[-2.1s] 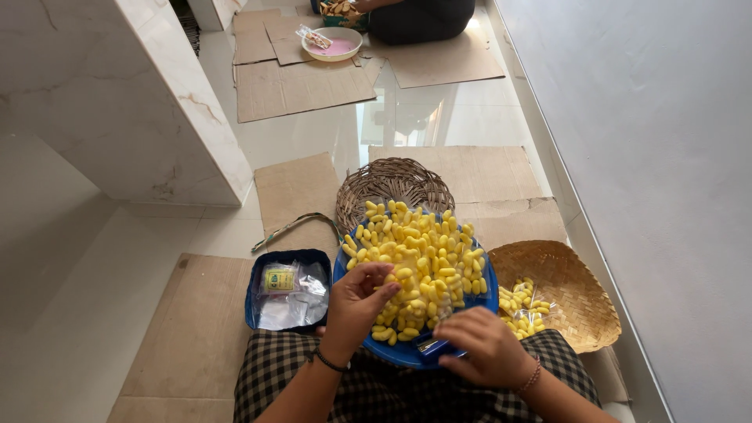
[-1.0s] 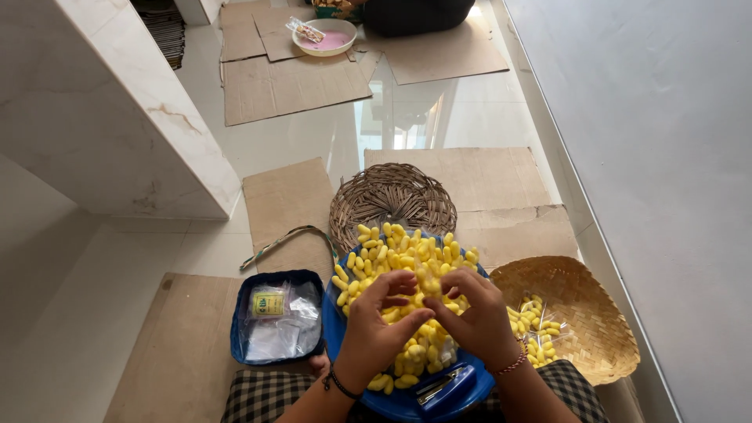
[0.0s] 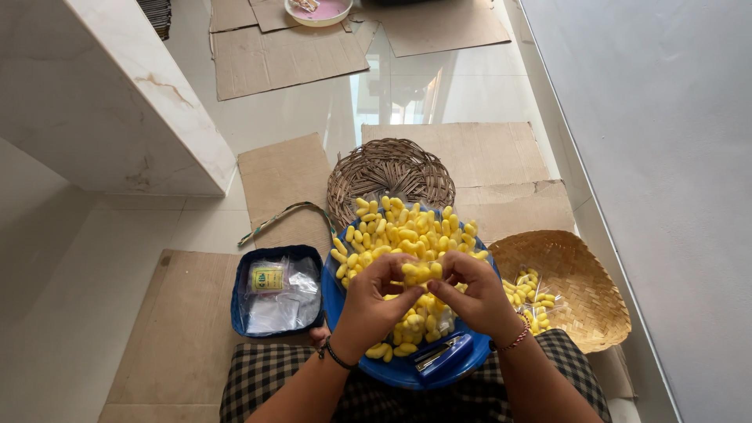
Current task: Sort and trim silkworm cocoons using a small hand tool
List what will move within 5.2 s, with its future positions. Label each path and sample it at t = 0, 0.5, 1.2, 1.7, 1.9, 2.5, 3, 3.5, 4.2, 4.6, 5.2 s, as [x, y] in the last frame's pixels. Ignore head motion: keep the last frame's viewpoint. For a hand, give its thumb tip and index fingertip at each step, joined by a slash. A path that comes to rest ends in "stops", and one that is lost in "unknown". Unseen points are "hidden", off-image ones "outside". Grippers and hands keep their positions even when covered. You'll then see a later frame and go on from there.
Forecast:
small clear packet of yellow cocoons: [419, 273] [419, 267] [433, 276] [535, 273] [520, 290] [527, 331] [527, 331] [527, 331] [527, 331] hidden hidden
small clear packet of yellow cocoons: hidden hidden hidden hidden hidden hidden hidden [419, 312] [416, 316] [415, 319] [407, 352]
left hand: [424, 289]/[417, 265] [411, 276]/[413, 258] [424, 295]/[414, 254] [323, 246]/[330, 239] [294, 242]/[302, 235] [319, 253]/[321, 245] [399, 302]/[389, 277] [434, 328]/[431, 292] [420, 324]/[417, 310] [414, 316]/[413, 296] [425, 351]/[423, 308]
right hand: [428, 284]/[448, 287] [419, 293]/[429, 281] [434, 289]/[442, 280] [537, 272]/[539, 272] [520, 285]/[526, 282] [502, 250]/[495, 236] [436, 309]/[442, 311] [436, 318]/[433, 320] [432, 315]/[425, 297] [446, 314]/[437, 305] [437, 361]/[419, 356]

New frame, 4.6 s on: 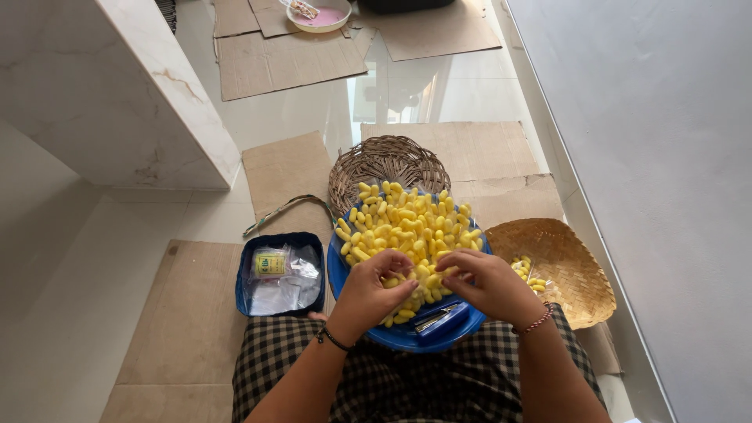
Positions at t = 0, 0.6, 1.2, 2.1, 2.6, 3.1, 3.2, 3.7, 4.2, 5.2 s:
small clear packet of yellow cocoons: [417, 284] [411, 309] [414, 310] [417, 298] [416, 300] [410, 280] [407, 273] [410, 278] [407, 282] [384, 284]
left hand: [417, 281]/[415, 264] [427, 310]/[424, 273] [429, 302]/[414, 272] [402, 277]/[414, 281] [421, 290]/[412, 287] [393, 262]/[404, 260] [388, 252]/[399, 252] [418, 267]/[415, 258] [412, 269]/[408, 266] [394, 271]/[391, 265]
right hand: [445, 280]/[437, 272] [438, 311]/[422, 309] [433, 296]/[435, 292] [430, 283]/[438, 290] [432, 290]/[425, 273] [419, 257]/[426, 259] [416, 251]/[423, 253] [416, 258]/[424, 261] [420, 261]/[431, 264] [445, 336]/[440, 322]

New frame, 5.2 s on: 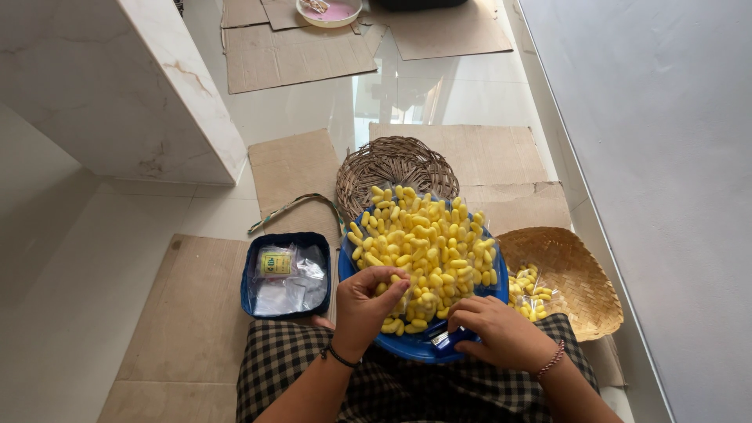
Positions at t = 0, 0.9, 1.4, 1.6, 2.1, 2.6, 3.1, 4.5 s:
blue stapler: [452, 336] [477, 315] [456, 289] [453, 299] [446, 300] stops
small clear packet of yellow cocoons: [397, 295] [402, 297] [412, 297] [412, 304] stops
left hand: [408, 282]/[404, 276] [412, 287]/[407, 277] [422, 294]/[416, 283] [422, 296]/[417, 287] [422, 297]/[418, 289] [426, 314]/[424, 281] [430, 311]/[423, 286] [423, 300]/[423, 287]
right hand: [454, 348]/[450, 333] [479, 334]/[475, 306] [434, 316]/[438, 269] [441, 325]/[442, 285] [434, 316]/[445, 293] [433, 316]/[439, 290] [432, 307]/[441, 292] [435, 320]/[444, 291]

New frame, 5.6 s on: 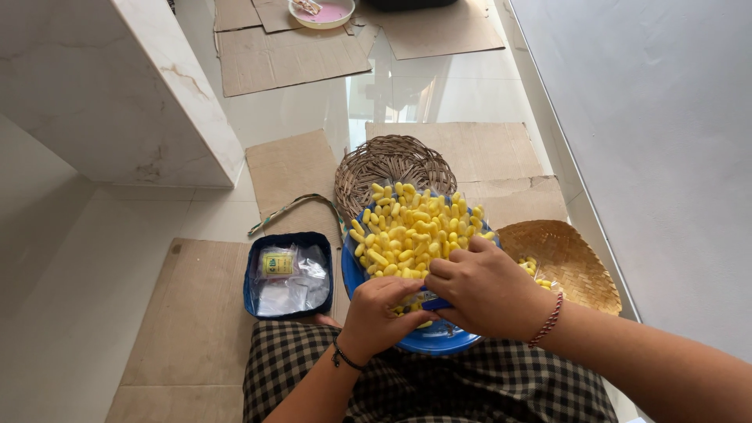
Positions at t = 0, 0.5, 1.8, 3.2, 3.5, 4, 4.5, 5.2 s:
blue stapler: [441, 301] [443, 302] [450, 325] stops
small clear packet of yellow cocoons: [411, 303] [410, 305] [435, 245] [427, 232] [431, 237] [430, 247] [431, 245] [427, 234]
left hand: [437, 317]/[424, 284] [438, 326]/[424, 287] [442, 245]/[432, 225] [435, 245]/[426, 227] [442, 253]/[430, 227] [429, 243]/[427, 233] [430, 244]/[429, 234] [438, 248]/[423, 223]
right hand: [423, 316]/[442, 291] [430, 320]/[444, 292] [444, 262]/[444, 239] [433, 260]/[439, 249] [439, 257]/[450, 246] [435, 256]/[441, 245] [438, 251]/[441, 243] [422, 266]/[434, 245]

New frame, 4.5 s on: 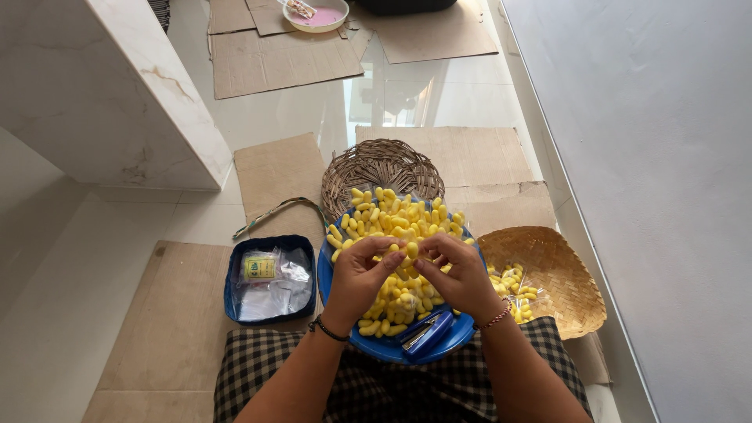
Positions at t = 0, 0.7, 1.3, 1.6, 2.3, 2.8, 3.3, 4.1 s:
small clear packet of yellow cocoons: [404, 253] [400, 242] [442, 232] [524, 236] hidden hidden hidden hidden
left hand: [403, 252]/[402, 241] [411, 256]/[398, 230] [406, 261]/[392, 220] [331, 229]/[334, 217] [322, 232]/[328, 221] [381, 261]/[376, 241] [405, 297]/[409, 259] [390, 295]/[399, 275]
right hand: [411, 259]/[414, 251] [394, 275]/[406, 253] [447, 248]/[452, 242] [518, 242]/[524, 243] [437, 276]/[436, 267] [412, 294]/[413, 295] [412, 294]/[410, 288] [405, 299]/[409, 294]

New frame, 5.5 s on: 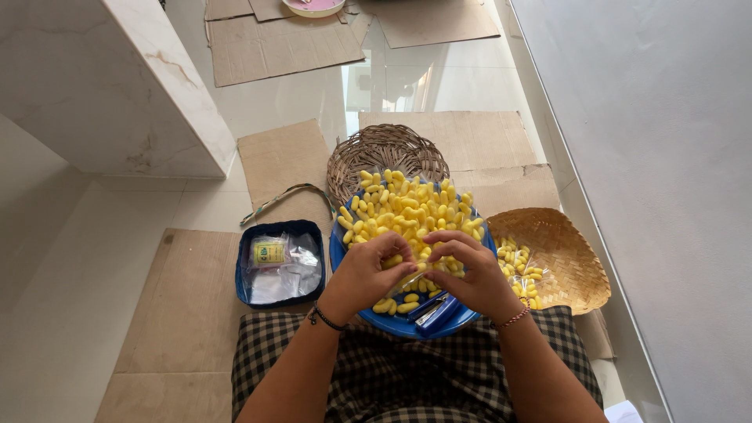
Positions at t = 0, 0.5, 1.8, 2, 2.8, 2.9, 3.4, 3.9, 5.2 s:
small clear packet of yellow cocoons: [412, 271] [416, 269] [416, 271] [417, 271] [415, 270] [415, 270] [419, 277] [422, 273] [405, 288]
left hand: [415, 266]/[410, 258] [418, 264]/[412, 253] [415, 285]/[430, 232] [418, 285]/[431, 231] [425, 275]/[426, 223] [425, 275]/[427, 226] [426, 265]/[429, 262] [428, 261]/[430, 256] [421, 278]/[419, 269]
right hand: [425, 273]/[431, 263] [425, 268]/[432, 256] [427, 278]/[426, 272] [429, 276]/[429, 273] [431, 276]/[429, 256] [430, 276]/[432, 252] [433, 270]/[430, 272] [429, 266]/[431, 266] [446, 333]/[433, 297]

